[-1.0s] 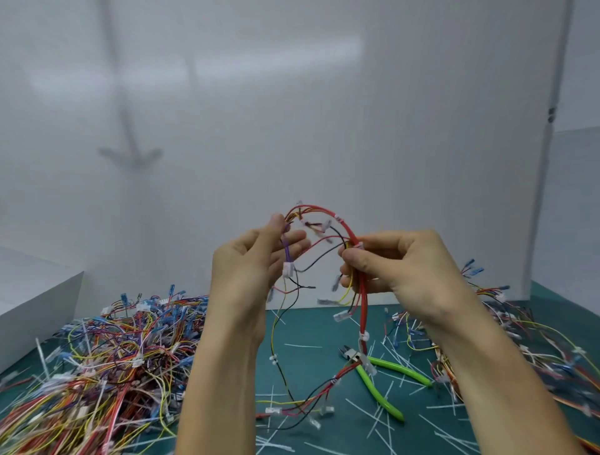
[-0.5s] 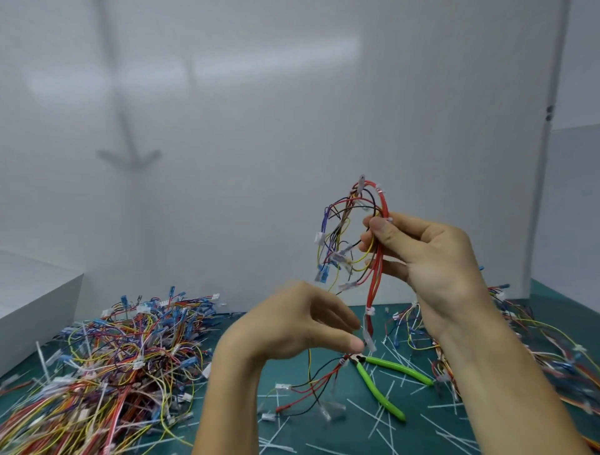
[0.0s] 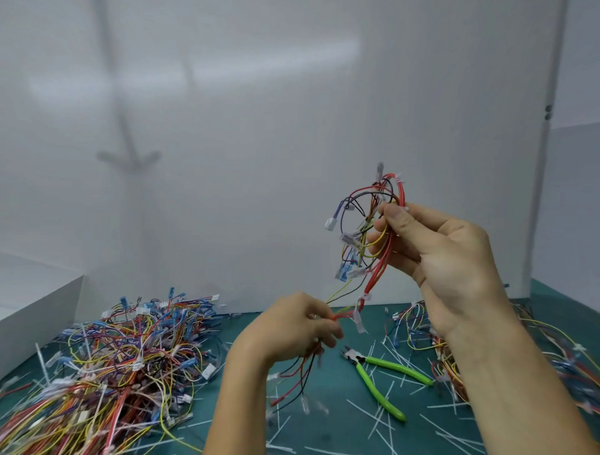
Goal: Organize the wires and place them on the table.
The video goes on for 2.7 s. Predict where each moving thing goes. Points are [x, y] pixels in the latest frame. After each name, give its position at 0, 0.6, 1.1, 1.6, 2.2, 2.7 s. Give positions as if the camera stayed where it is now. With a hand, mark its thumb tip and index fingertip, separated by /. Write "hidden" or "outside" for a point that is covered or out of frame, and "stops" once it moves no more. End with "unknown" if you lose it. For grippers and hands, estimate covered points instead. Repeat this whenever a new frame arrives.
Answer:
multicolored wire harness: [386, 239] [379, 244] [377, 245] [334, 261] [268, 265] [287, 243]
left hand: [334, 325]/[340, 338] [288, 266]/[305, 270] [291, 277]/[309, 275] [278, 218]/[301, 248] [253, 219]/[250, 203] [274, 212]/[274, 195]
right hand: [387, 209]/[377, 212] [403, 207]/[392, 207] [403, 208]/[386, 206] [329, 273]/[322, 270] [315, 332]/[323, 305] [337, 255]/[400, 279]

